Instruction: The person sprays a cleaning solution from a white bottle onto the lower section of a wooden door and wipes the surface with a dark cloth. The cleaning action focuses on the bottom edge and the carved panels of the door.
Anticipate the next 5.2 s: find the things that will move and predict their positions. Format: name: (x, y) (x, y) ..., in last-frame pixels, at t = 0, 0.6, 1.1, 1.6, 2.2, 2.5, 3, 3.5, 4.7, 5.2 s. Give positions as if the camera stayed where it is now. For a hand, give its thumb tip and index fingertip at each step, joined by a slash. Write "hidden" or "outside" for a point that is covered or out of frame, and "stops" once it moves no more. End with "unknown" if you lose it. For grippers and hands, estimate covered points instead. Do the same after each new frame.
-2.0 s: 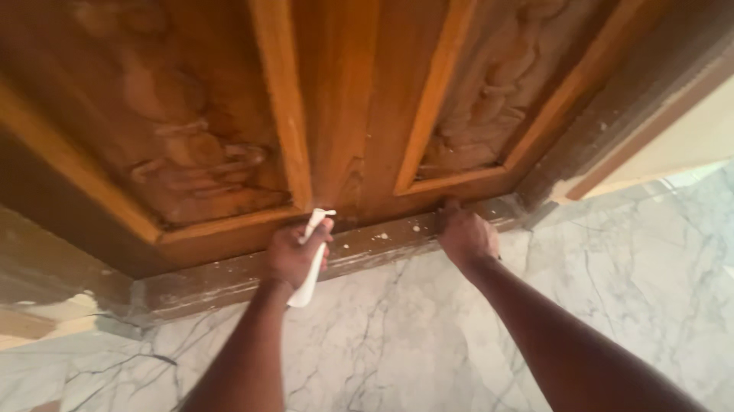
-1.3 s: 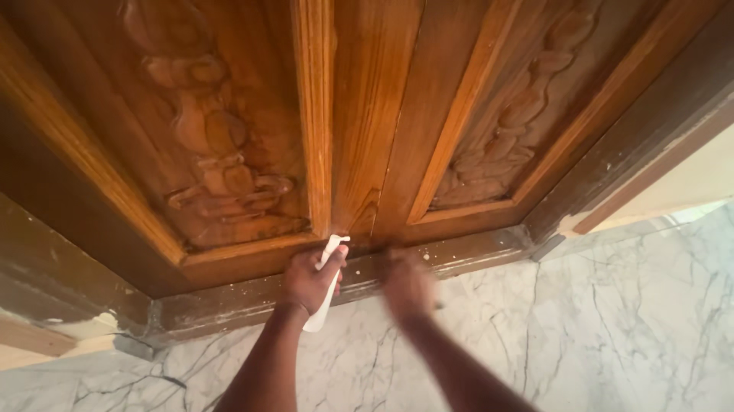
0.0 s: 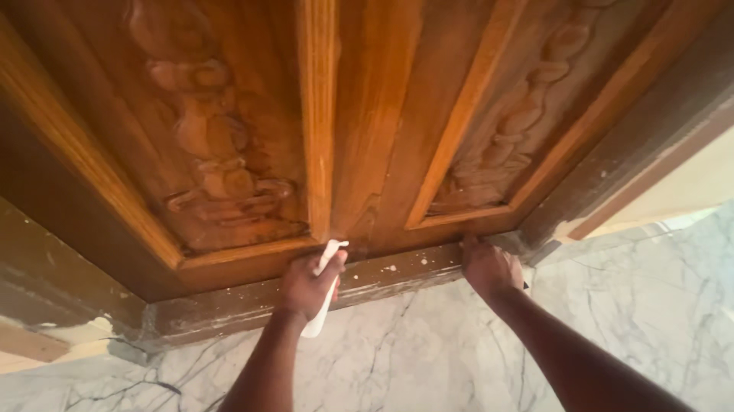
white spray bottle: (325, 290) (331, 288) (327, 293) (328, 291) (337, 298) (336, 290) (318, 294) (318, 295) (321, 289) (324, 299)
dark cloth: (466, 246) hidden hidden hidden (378, 273) (486, 248) (467, 252) (455, 254) hidden hidden
right hand: (465, 246)/(467, 237) (425, 259)/(431, 247) (457, 263)/(464, 247) (434, 269)/(434, 244) (388, 284)/(386, 271) (469, 256)/(472, 247) (459, 257)/(459, 250) (454, 256)/(459, 255) (446, 273)/(448, 263) (443, 265)/(444, 261)

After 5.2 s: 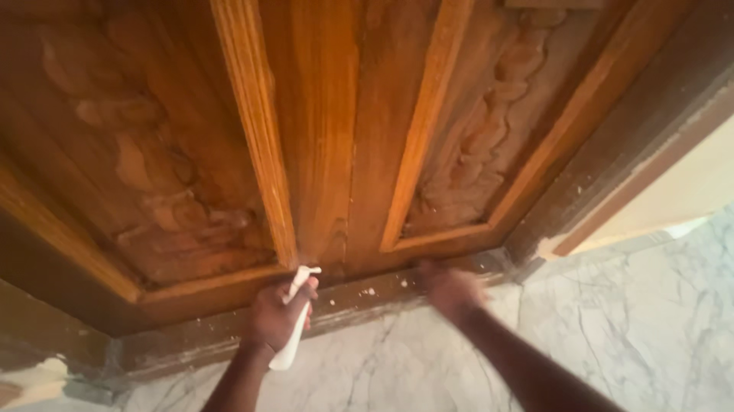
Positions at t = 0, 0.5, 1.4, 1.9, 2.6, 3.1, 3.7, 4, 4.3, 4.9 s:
right hand: (420, 276)/(422, 271) (470, 260)/(474, 261) (427, 278)/(427, 273) (434, 268)/(438, 265) (411, 278)/(416, 274) (416, 278)/(414, 270) (437, 263)/(442, 258) (442, 262)/(439, 259) (443, 263)/(441, 258) (435, 269)/(435, 252)

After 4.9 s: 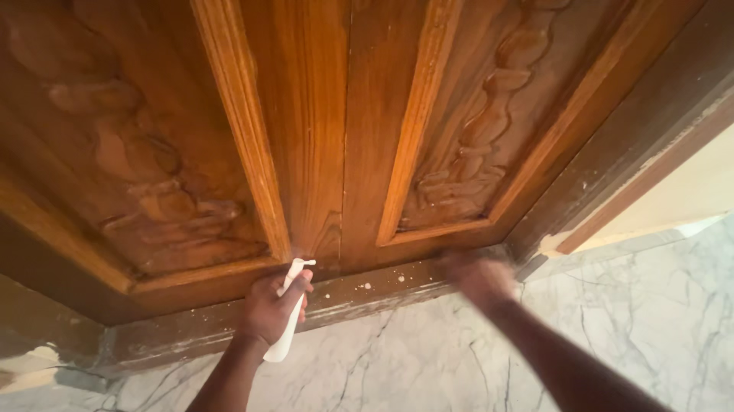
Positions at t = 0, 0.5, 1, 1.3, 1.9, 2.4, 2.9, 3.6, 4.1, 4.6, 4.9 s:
white spray bottle: (290, 311) (292, 308) (293, 303) (312, 301) (330, 297) (328, 298) (332, 298) (333, 303) stops
left hand: (309, 275)/(309, 295) (311, 270)/(312, 289) (314, 265)/(314, 283) (338, 269)/(329, 290) (346, 260)/(346, 280) (344, 262)/(344, 282) (347, 262)/(347, 281) (349, 263)/(349, 284) stops
right hand: (446, 270)/(446, 252) (451, 259)/(454, 262) (425, 270)/(429, 262) (425, 265)/(422, 254) (433, 268)/(427, 252) (453, 260)/(453, 255) (455, 257)/(463, 263) (440, 275)/(439, 270) (432, 278)/(434, 264) (444, 270)/(441, 259) (417, 286)/(414, 280)

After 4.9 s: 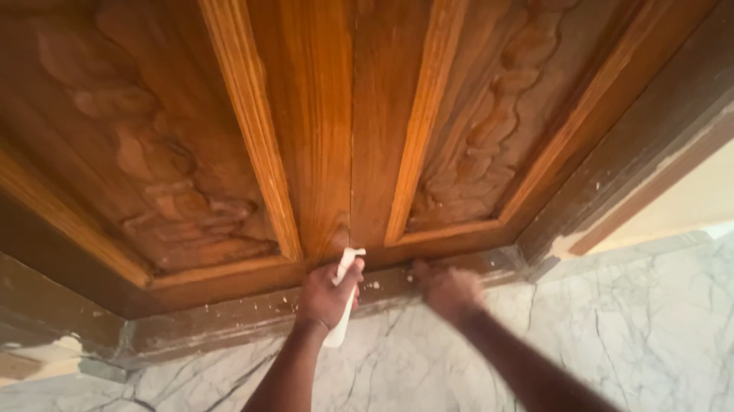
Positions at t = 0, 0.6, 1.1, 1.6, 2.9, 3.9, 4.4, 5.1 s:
white spray bottle: (346, 299) (344, 299) (344, 298) (346, 295) (416, 286) (377, 299) (376, 295) (377, 288)
dark cloth: hidden hidden hidden hidden (485, 266) (498, 286) (446, 266) (433, 271)
left hand: (361, 260)/(359, 281) (359, 261)/(358, 281) (358, 259)/(359, 279) (362, 260)/(360, 278) (435, 271)/(432, 248) (400, 284)/(394, 255) (397, 281)/(393, 254) (400, 276)/(395, 250)
right hand: (428, 280)/(425, 275) (456, 261)/(458, 259) (430, 277)/(425, 273) (432, 273)/(433, 264) (481, 243)/(489, 241) (463, 266)/(462, 277) (463, 274)/(441, 260) (452, 275)/(440, 252)

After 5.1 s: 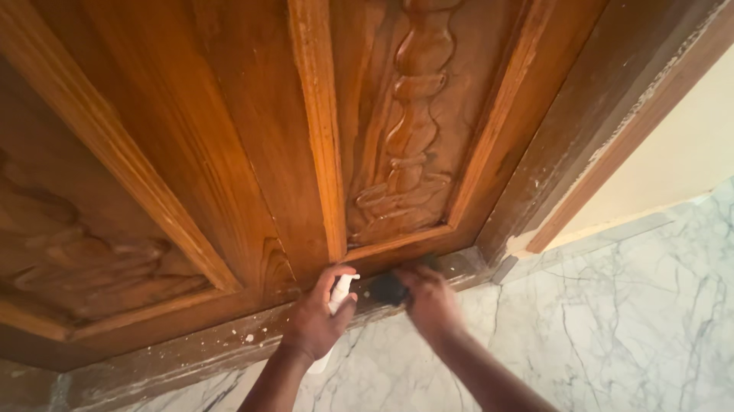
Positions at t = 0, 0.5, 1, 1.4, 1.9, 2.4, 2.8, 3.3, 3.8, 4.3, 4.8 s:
white spray bottle: (333, 315) (329, 322) (321, 322) (301, 331) (300, 335) (307, 341) (304, 342) (305, 349) (281, 355) (322, 328) (321, 326)
dark cloth: (391, 290) (413, 285) (358, 302) (333, 304) (332, 306) (333, 309) (363, 309) (339, 318) (423, 275) stops
left hand: (354, 299)/(348, 273) (351, 302)/(349, 280) (343, 301)/(340, 279) (319, 306)/(318, 283) (314, 301)/(312, 281) (318, 308)/(315, 287) (318, 308)/(316, 288) (320, 309)/(316, 290) (296, 316)/(300, 296) (341, 321)/(335, 284) (340, 322)/(342, 288)
right hand: (410, 292)/(396, 270) (425, 293)/(413, 270) (378, 310)/(380, 292) (352, 312)/(353, 299) (358, 316)/(362, 298) (348, 317)/(353, 299) (382, 309)/(379, 297) (369, 328)/(370, 306) (419, 276)/(428, 274) (423, 275)/(436, 279) (421, 275)/(432, 281)

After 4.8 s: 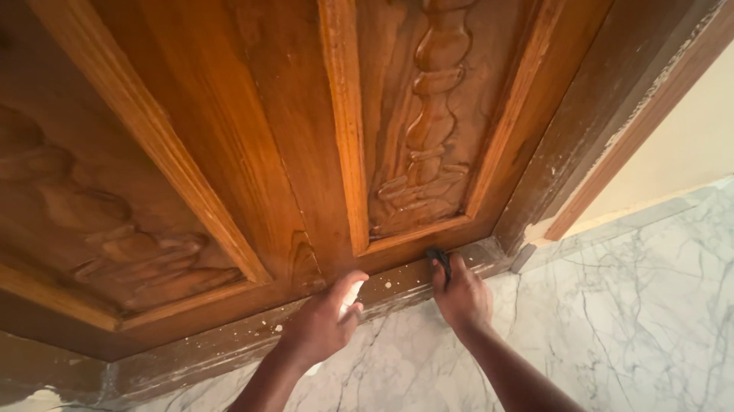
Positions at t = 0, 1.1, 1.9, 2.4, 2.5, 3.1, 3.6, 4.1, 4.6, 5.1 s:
white spray bottle: (341, 314) (334, 321) (257, 340) (266, 344) (266, 341) (259, 334) (272, 334) (265, 341) (259, 337) (266, 337)
dark cloth: (439, 261) (439, 260) (369, 282) (435, 271) (456, 262) (400, 257) (417, 272) (393, 267) (408, 261) (363, 275)
left hand: (359, 309)/(360, 277) (359, 316)/(354, 292) (290, 320)/(287, 290) (286, 316)/(291, 311) (284, 315)/(289, 311) (275, 300)/(281, 304) (292, 294)/(293, 309) (286, 300)/(287, 314) stops
right hand: (438, 263)/(449, 269) (438, 264)/(449, 271) (374, 296)/(376, 287) (423, 274)/(422, 269) (442, 269)/(441, 266) (399, 299)/(403, 290) (418, 280)/(423, 274) (382, 289)/(398, 275) (386, 286)/(397, 281) (374, 274)/(379, 271)

